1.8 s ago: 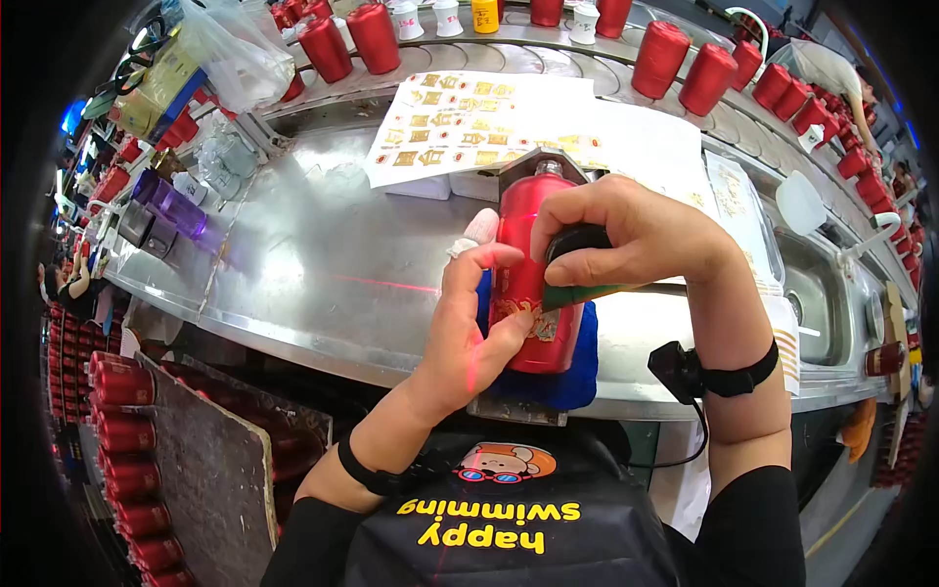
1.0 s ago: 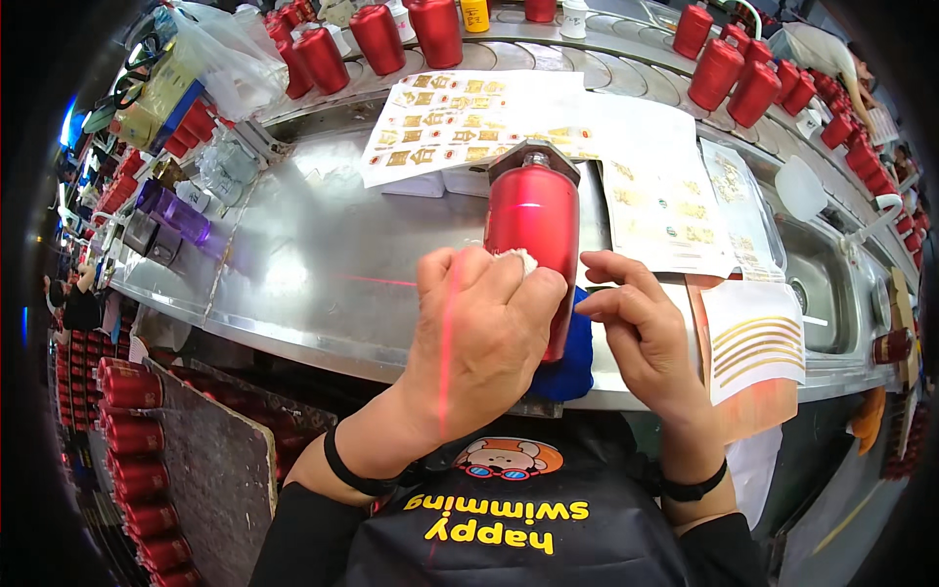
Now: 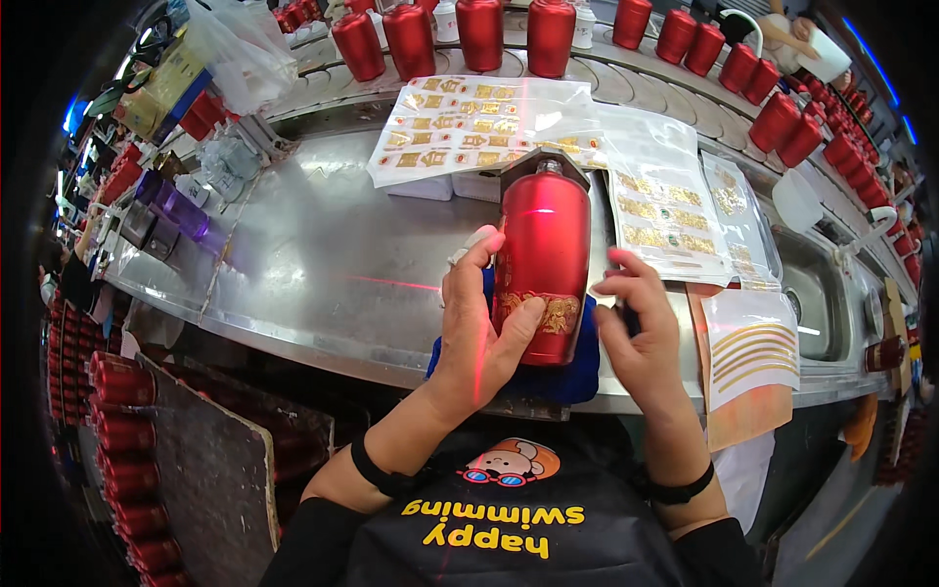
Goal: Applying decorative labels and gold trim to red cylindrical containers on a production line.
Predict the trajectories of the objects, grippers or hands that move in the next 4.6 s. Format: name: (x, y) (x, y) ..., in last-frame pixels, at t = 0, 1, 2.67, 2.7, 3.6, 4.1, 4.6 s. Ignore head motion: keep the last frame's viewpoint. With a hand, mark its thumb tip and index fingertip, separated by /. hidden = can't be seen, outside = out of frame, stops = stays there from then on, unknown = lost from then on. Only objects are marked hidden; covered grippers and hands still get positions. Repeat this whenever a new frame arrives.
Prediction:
dark green squeegee: (622, 311) (607, 271) (583, 268) (578, 280) (559, 324) (599, 317) hidden
left hand: (536, 303)/(495, 238) (534, 361)/(501, 259) (545, 357)/(497, 253) (545, 357)/(495, 253) (550, 363)/(492, 255) (531, 356)/(538, 305) (497, 348)/(463, 285)
right hand: (605, 308)/(601, 291) (596, 266)/(605, 243) (563, 295)/(568, 272) (566, 268)/(574, 248) (555, 329)/(542, 305) (601, 298)/(606, 291) (740, 352)/(734, 328)

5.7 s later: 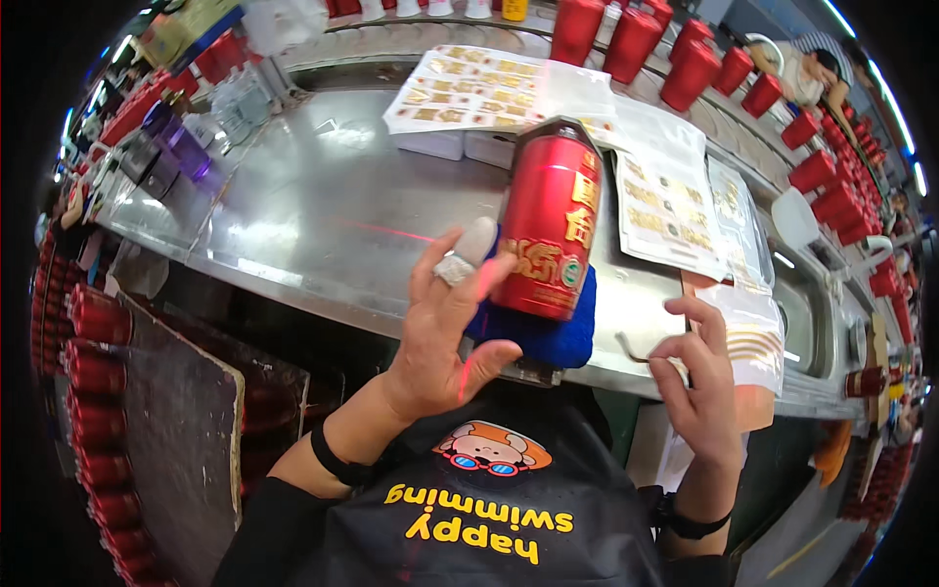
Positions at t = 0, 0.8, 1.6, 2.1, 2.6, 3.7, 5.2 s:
gold trim strip: (631, 351) (536, 307) (548, 311) (559, 314) (555, 312) (556, 312) (566, 320)
left hand: (520, 347)/(503, 258) (501, 299)/(487, 293) (517, 313)/(499, 236) (527, 298)/(496, 228) (526, 295)/(494, 230) (525, 298)/(493, 231) (515, 349)/(527, 348)
right hand: (658, 358)/(662, 355) (561, 309)/(579, 310) (586, 328)/(596, 324) (595, 327)/(602, 325) (594, 322)/(597, 320) (586, 321)/(594, 326) (590, 340)/(598, 336)

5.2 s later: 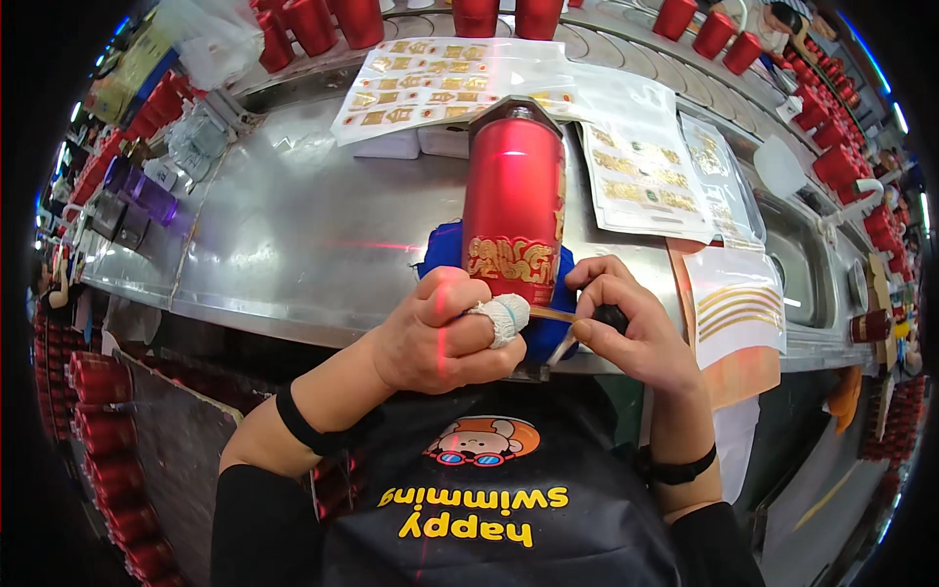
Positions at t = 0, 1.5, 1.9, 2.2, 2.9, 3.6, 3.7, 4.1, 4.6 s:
left hand: (500, 350)/(511, 348) (492, 336)/(509, 341) (487, 334)/(500, 342) (487, 328)/(502, 340) (493, 336)/(506, 345) (488, 342)/(509, 341) stops
right hand: (577, 329)/(585, 323) (581, 325)/(568, 307) (567, 339)/(586, 330) stops

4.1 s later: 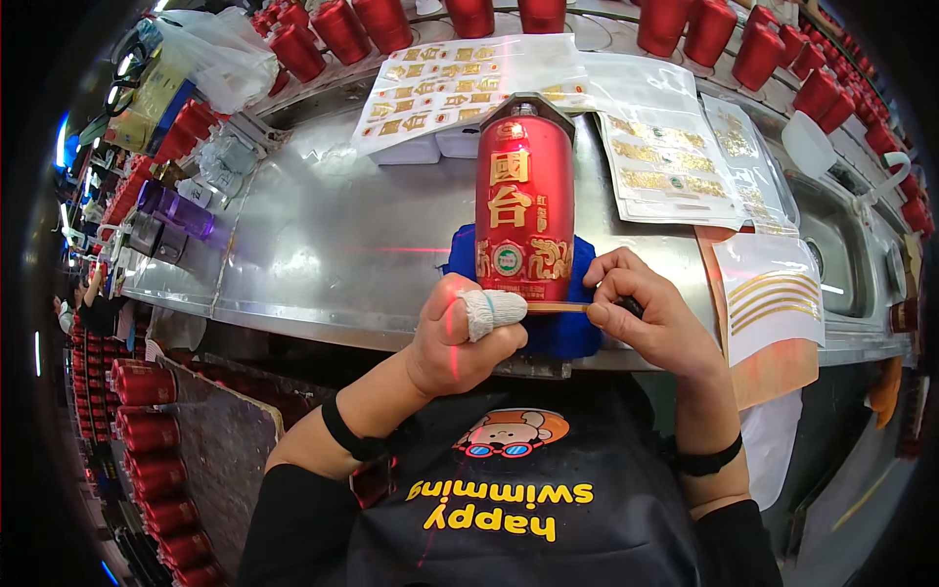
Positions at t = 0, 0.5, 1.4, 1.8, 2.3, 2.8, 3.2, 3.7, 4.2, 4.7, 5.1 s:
dark green squeegee: (629, 307) (630, 307) (627, 305) (627, 305) (627, 301) (627, 300) (623, 300) (618, 298) (613, 308) (629, 310) (596, 346)
gold trim strip: (555, 307) (557, 306) (559, 306) (551, 305) (555, 306) (569, 306) (563, 304) (545, 302) (527, 305) (546, 307) (540, 306)
left hand: (510, 335)/(527, 333) (507, 336)/(524, 331) (508, 334)/(523, 334) (497, 334)/(520, 333) (511, 336)/(525, 341) (523, 334)/(539, 337) (513, 339)/(536, 339) (501, 335)/(521, 330) (522, 315)/(508, 260) (538, 297)/(505, 235) unknown
right hand: (590, 316)/(610, 322) (591, 315)/(608, 321) (590, 314)/(608, 318) (591, 313)/(608, 316) (591, 308)/(606, 312) (587, 307)/(604, 309) (585, 303)/(599, 305) (582, 300)/(593, 302) (576, 317)/(587, 306) (631, 295)/(623, 253) (585, 325)/(582, 316)

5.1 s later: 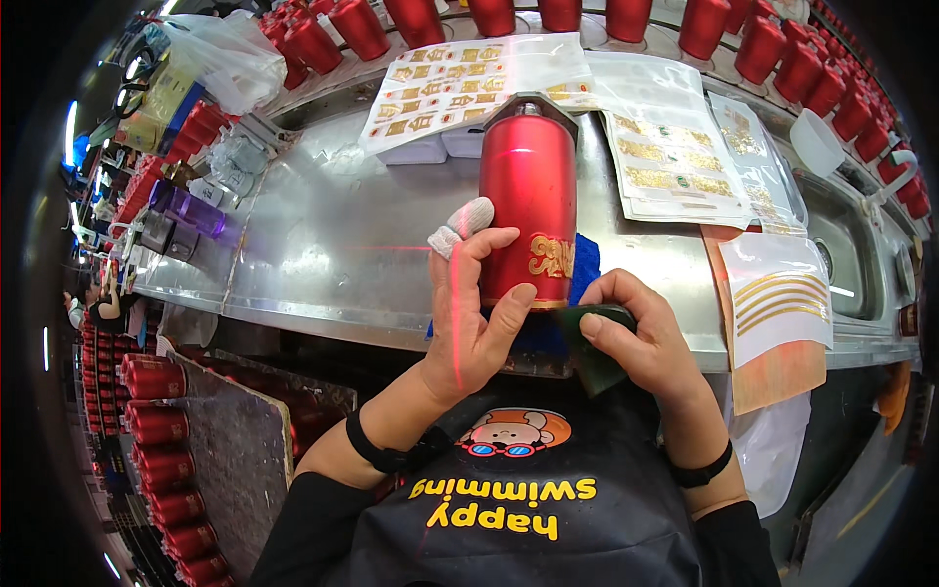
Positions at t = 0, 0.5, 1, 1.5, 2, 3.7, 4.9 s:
gold trim strip: (540, 304) (532, 303) (523, 301) (520, 303) (536, 304) (549, 304) (531, 303)
right hand: (586, 324)/(584, 314) (584, 325)/(582, 308) (554, 315)/(563, 299) (558, 305)/(569, 302) (577, 306)/(585, 306) (599, 304)/(602, 291) (581, 310)/(590, 309)

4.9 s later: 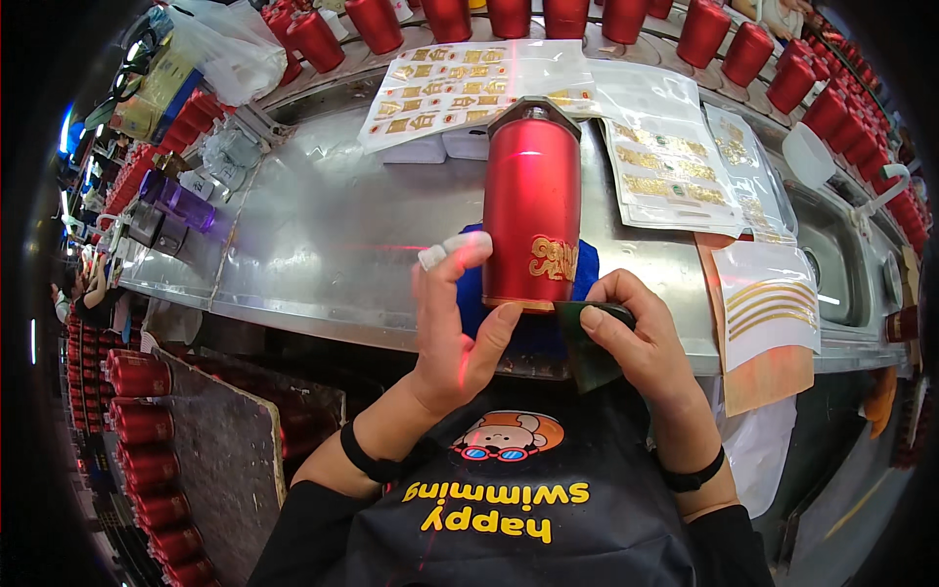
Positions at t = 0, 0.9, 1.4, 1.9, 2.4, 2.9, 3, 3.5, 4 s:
red bottle with gold decorations: (531, 211) (524, 204) (514, 208) (521, 212) (512, 214) (511, 213) (511, 213) (508, 226) (505, 242)
dark green squeegee: (594, 342) (581, 320) (545, 298) (563, 302) (567, 304) (556, 304) (565, 304) hidden hidden
gold trim strip: (534, 305) (508, 305) (496, 305) (515, 303) (508, 304) (496, 303) (500, 302) (505, 327) (505, 341)
left hand: (517, 311)/(484, 248) (515, 342)/(543, 334) (499, 308)/(478, 241) (511, 304)/(479, 229) (521, 311)/(488, 228) (497, 306)/(463, 230) (499, 315)/(458, 233) (498, 325)/(447, 238) (495, 343)/(444, 251)
right hand: (582, 313)/(590, 312) (574, 298)/(579, 289) (539, 282)/(549, 268) (555, 283)/(565, 274) (561, 279)/(570, 277) (552, 284)/(559, 270) (582, 282)/(581, 258) (758, 178)/(736, 163) (763, 176)/(774, 173)

